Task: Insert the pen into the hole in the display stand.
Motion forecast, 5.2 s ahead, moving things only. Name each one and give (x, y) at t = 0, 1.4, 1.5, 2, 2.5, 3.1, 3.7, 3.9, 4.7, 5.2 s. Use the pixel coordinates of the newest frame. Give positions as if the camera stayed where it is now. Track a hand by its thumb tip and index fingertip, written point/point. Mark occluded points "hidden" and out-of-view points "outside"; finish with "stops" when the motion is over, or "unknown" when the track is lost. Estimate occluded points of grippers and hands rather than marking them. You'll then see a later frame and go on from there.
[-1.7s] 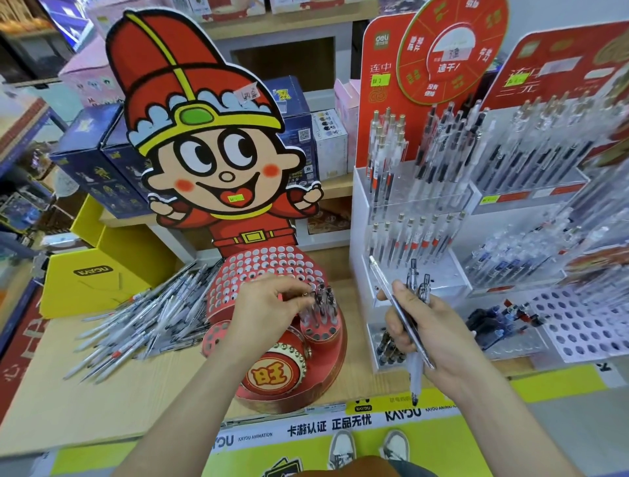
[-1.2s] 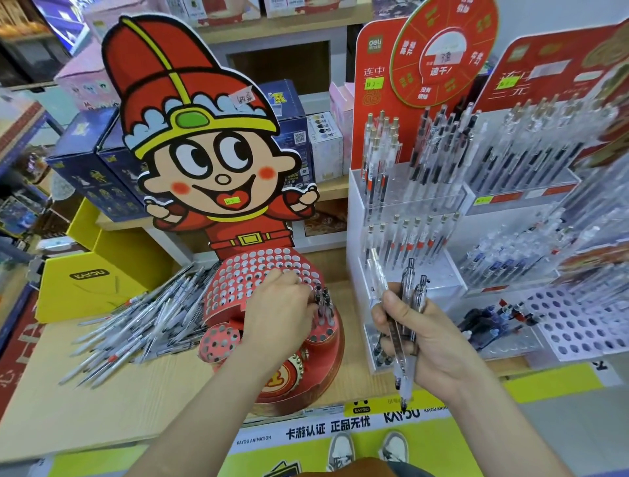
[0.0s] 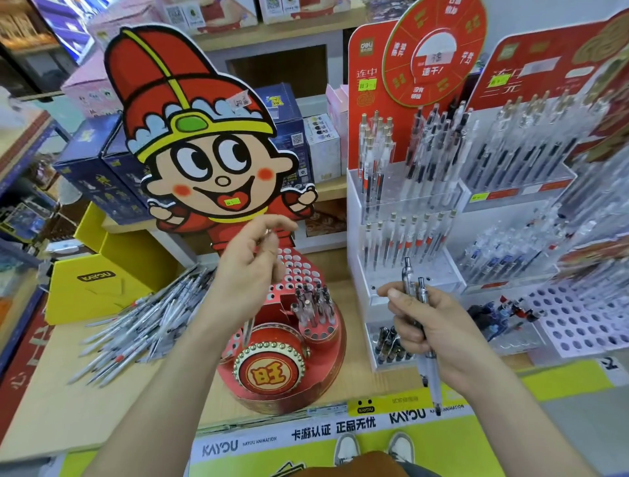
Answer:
white pen with red band: (275, 258) (389, 241) (383, 241) (390, 244) (378, 251) (375, 247) (380, 248) (380, 248) (380, 248) hidden
white pen with red band: (254, 300) (344, 202) (342, 208) (359, 225) (358, 226) (363, 227) (370, 278) (389, 261) (402, 226) (398, 241)
grey-grip gel pen: (410, 300) (491, 289) (500, 287) (489, 279) (455, 280) (444, 274) (433, 277) (411, 273) (468, 261) (464, 271)
grey-grip gel pen: (429, 346) (510, 342) (518, 338) (512, 329) (473, 320) (463, 317) (460, 316) (446, 322) (479, 310) (478, 314)
left hand: (274, 232)/(296, 228) (372, 204)/(362, 200) (366, 210)/(358, 206) (372, 227)/(373, 218) (378, 230)/(369, 228) (380, 230)/(365, 227) (342, 203)/(360, 217) (356, 206)/(378, 219) (387, 209)/(384, 196) (393, 237)/(386, 225)
right hand: (389, 298)/(376, 296) (464, 291)/(459, 287) (473, 289)/(468, 284) (464, 288)/(459, 283) (443, 267)/(417, 267) (425, 262)/(408, 268) (408, 276)/(398, 279) (384, 293)/(387, 294) (445, 264)/(436, 259) (447, 269)/(433, 259)

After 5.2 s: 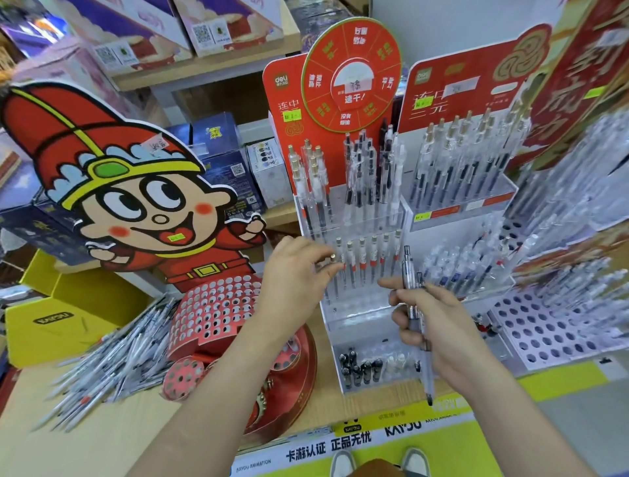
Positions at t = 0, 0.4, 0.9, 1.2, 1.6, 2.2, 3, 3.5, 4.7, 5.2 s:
grey-grip gel pen: (410, 295) (401, 288) (377, 288) (374, 298) (322, 285) (242, 340) (253, 348) (252, 347) (243, 352) (255, 350)
grey-grip gel pen: (425, 339) (420, 341) (412, 335) (416, 338) (412, 320) (323, 332) (314, 338) (311, 342) (288, 348) (283, 345)
left hand: (339, 263)/(332, 251) (335, 258)/(330, 252) (350, 232)/(355, 246) (343, 240)/(348, 239) (283, 231)/(293, 227) (235, 321)/(236, 316) (254, 337)/(257, 331) (250, 337)/(253, 328) (240, 349)/(242, 340) (255, 345)/(258, 340)
right hand: (394, 294)/(378, 284) (387, 276)/(363, 273) (370, 298)/(361, 265) (379, 283)/(355, 268) (412, 269)/(391, 280) (329, 309)/(320, 302) (325, 322)/(324, 310) (322, 327)/(322, 317) (292, 348)/(285, 345) (283, 355)/(280, 343)

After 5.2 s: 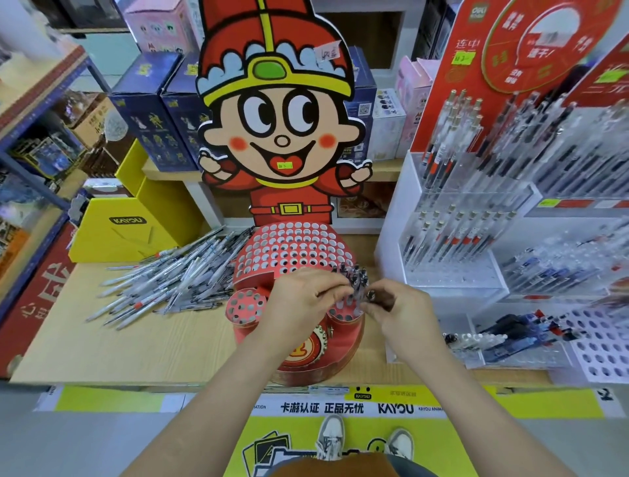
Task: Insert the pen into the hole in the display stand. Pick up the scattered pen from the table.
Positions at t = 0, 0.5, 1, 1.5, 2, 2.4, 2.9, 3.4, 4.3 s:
bunch of gel pens: hidden hidden hidden hidden (210, 285) (224, 284) (198, 310) (205, 330) (194, 333)
left hand: (349, 288)/(348, 284) (353, 278)/(345, 277) (353, 282)/(345, 268) (223, 337)/(238, 331) (199, 293)/(201, 284) (210, 283)/(224, 266) (185, 337)/(192, 313) (172, 318)/(167, 299) (131, 311)/(122, 307)
right hand: (360, 306)/(360, 294) (367, 306)/(366, 293) (362, 308)/(365, 304) (350, 322)/(346, 324) (199, 330)/(195, 313) (202, 321)/(209, 303) (193, 299)/(203, 296) (193, 326)/(194, 324) (180, 324)/(181, 323)

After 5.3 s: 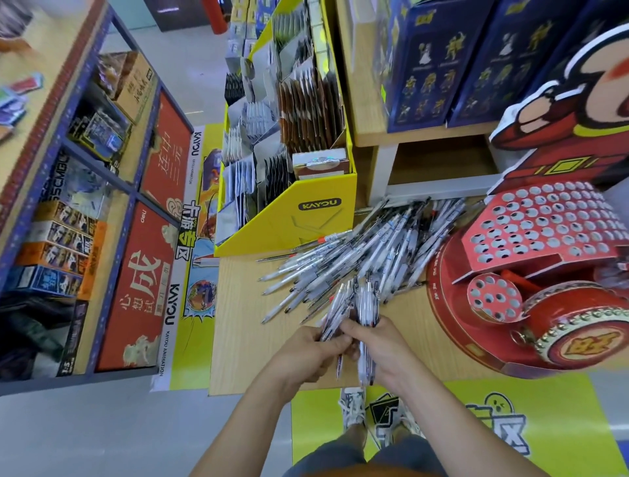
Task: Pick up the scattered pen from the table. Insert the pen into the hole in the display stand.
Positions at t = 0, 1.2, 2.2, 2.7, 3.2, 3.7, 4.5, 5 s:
bunch of gel pens: (362, 327) outside outside outside outside outside outside outside
left hand: (352, 335)/(348, 353) outside outside outside outside outside outside outside
right hand: (336, 322)/(336, 322) outside outside outside outside outside outside outside

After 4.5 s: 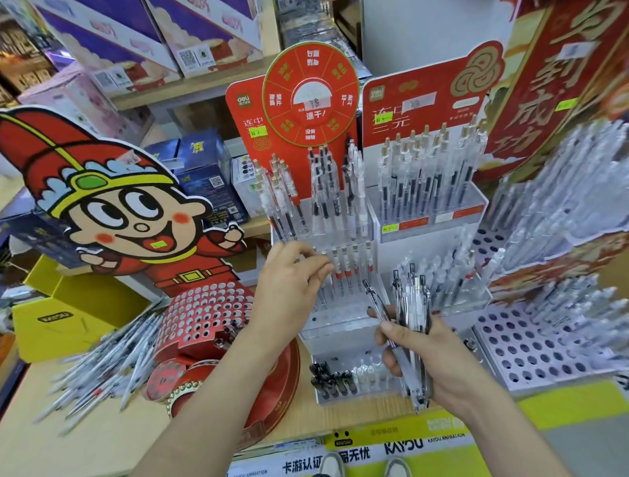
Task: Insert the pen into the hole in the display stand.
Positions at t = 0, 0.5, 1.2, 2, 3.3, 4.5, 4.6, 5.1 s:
bunch of gel pens: (413, 334) (406, 332) (389, 327) (388, 315) (299, 375) (273, 388) (266, 387) (373, 370)
grey-grip gel pen: (391, 339) (384, 329) (371, 321) (365, 297) (221, 354) hidden hidden hidden
white pen with red band: hidden hidden hidden hidden (299, 359) (261, 372) (252, 376) (270, 277)
left hand: (332, 261)/(327, 260) (340, 265)/(322, 266) (369, 277)/(372, 279) (341, 273)/(344, 268) (222, 351)/(215, 346) (229, 335)/(236, 330) (243, 341)/(247, 339) (263, 247)/(256, 240)
right hand: (380, 326)/(371, 314) (369, 320)/(367, 318) (351, 338)/(363, 314) (380, 330)/(371, 295) (275, 351)/(281, 355) (232, 379)/(259, 374) (221, 387)/(250, 379) (352, 341)/(349, 348)

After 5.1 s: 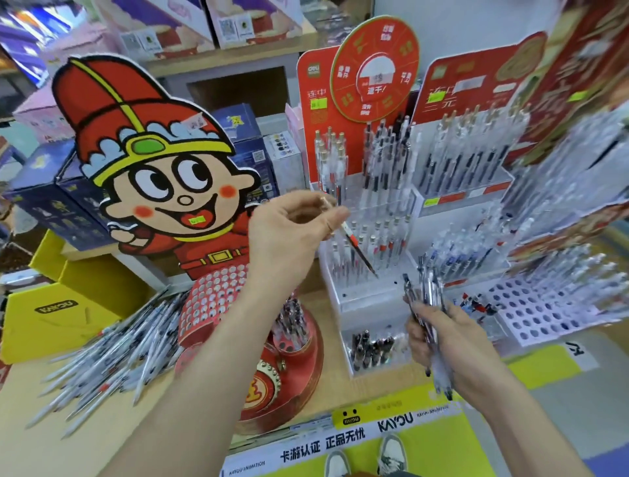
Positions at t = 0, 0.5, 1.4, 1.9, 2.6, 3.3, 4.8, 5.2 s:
bunch of gel pens: (432, 327) (456, 307) (454, 305) (444, 304) (418, 307) (367, 313) (343, 325) (340, 330)
white pen with red band: (351, 239) (387, 236) (393, 248) (389, 252) hidden hidden hidden hidden
grey-grip gel pen: hidden hidden (441, 315) (430, 306) (367, 278) (263, 317) (229, 314) (255, 327)
left hand: (344, 211)/(337, 204) (396, 215)/(385, 215) (404, 229)/(387, 235) (396, 237)/(377, 236) (343, 238)/(338, 237) (261, 308)/(261, 307) (207, 296)/(210, 288) (251, 316)/(254, 309)
right hand: (409, 303)/(405, 310) (436, 293)/(433, 298) (424, 287)/(426, 283) (420, 284)/(412, 287) (390, 286)/(376, 288) (345, 295)/(334, 312) (322, 295)/(311, 301) (319, 305)/(310, 308)

